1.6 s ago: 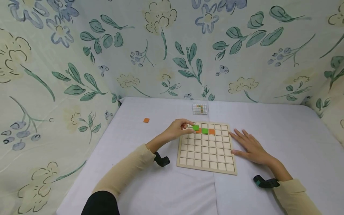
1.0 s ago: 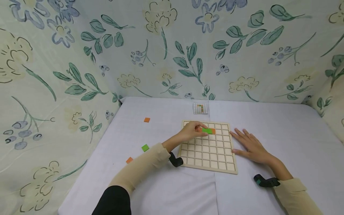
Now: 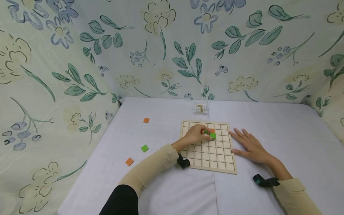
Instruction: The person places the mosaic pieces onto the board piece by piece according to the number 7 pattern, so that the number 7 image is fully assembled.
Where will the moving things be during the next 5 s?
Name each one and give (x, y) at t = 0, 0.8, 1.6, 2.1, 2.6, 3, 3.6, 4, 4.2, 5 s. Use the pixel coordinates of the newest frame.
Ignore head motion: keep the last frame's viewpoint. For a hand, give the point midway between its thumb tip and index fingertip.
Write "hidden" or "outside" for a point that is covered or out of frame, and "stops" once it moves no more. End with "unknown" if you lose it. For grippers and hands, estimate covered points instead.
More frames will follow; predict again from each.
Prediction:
left hand: (215, 136) (214, 137) (214, 138) (214, 137) (209, 128) (194, 124) (162, 130) (148, 137) (141, 144) (129, 160)

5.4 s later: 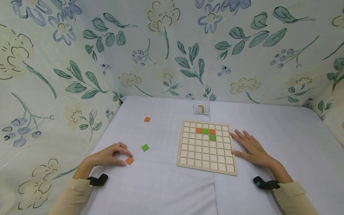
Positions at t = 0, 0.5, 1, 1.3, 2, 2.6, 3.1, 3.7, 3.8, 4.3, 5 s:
orange square mosaic tile: (130, 161) (129, 161) (130, 160) (129, 154) (141, 139) (158, 136) (169, 135) (186, 132) (189, 132) (199, 132) (207, 137)
left hand: (130, 161) (131, 161) (130, 159) (130, 155) (142, 141) (159, 138) (171, 136) (188, 134) (191, 133) (200, 134) (209, 138)

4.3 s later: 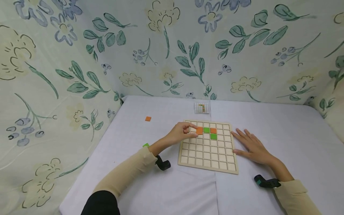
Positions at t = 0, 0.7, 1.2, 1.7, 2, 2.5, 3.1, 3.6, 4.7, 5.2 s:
orange square mosaic tile: (199, 131) (208, 136) (214, 137) (215, 140) (214, 141) stops
left hand: (201, 133) (210, 137) (216, 139) (217, 141) (217, 142) (216, 143) (216, 143) (216, 143) (196, 127) (174, 129)

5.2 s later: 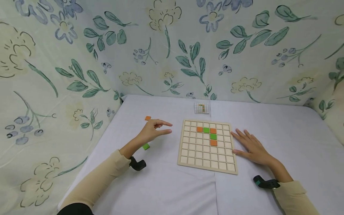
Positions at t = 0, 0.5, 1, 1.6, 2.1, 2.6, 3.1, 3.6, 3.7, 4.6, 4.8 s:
green square mosaic tile: (146, 146) (146, 146) (146, 146) (146, 146) (146, 146) (146, 146) (146, 147) (145, 145) (146, 144) (169, 138) (174, 137)
left hand: (174, 129) (157, 138) (148, 145) (148, 147) (147, 148) (148, 148) (147, 148) (147, 147) (148, 146) (171, 139) (176, 139)

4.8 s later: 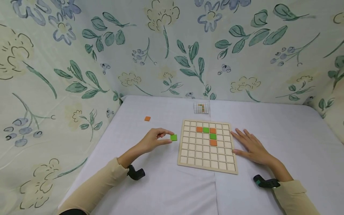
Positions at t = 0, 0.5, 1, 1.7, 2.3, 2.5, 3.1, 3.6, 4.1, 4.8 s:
green square mosaic tile: (174, 137) (187, 137) (198, 139) (211, 144) (216, 147) (215, 148) stops
left hand: (175, 139) (190, 138) (200, 140) (214, 145) (219, 148) (217, 149) (216, 149) (217, 150) (217, 149) (200, 129)

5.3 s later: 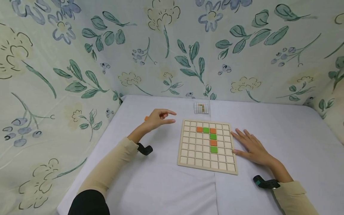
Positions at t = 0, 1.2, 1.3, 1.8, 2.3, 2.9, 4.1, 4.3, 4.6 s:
orange square mosaic tile: (147, 118) (147, 118) (147, 118) (147, 118) (147, 119) (148, 118) (169, 132) (172, 135) (176, 139)
left hand: (178, 118) (148, 116) (148, 116) (149, 118) (148, 119) (149, 118) (171, 133) (174, 136) (178, 140)

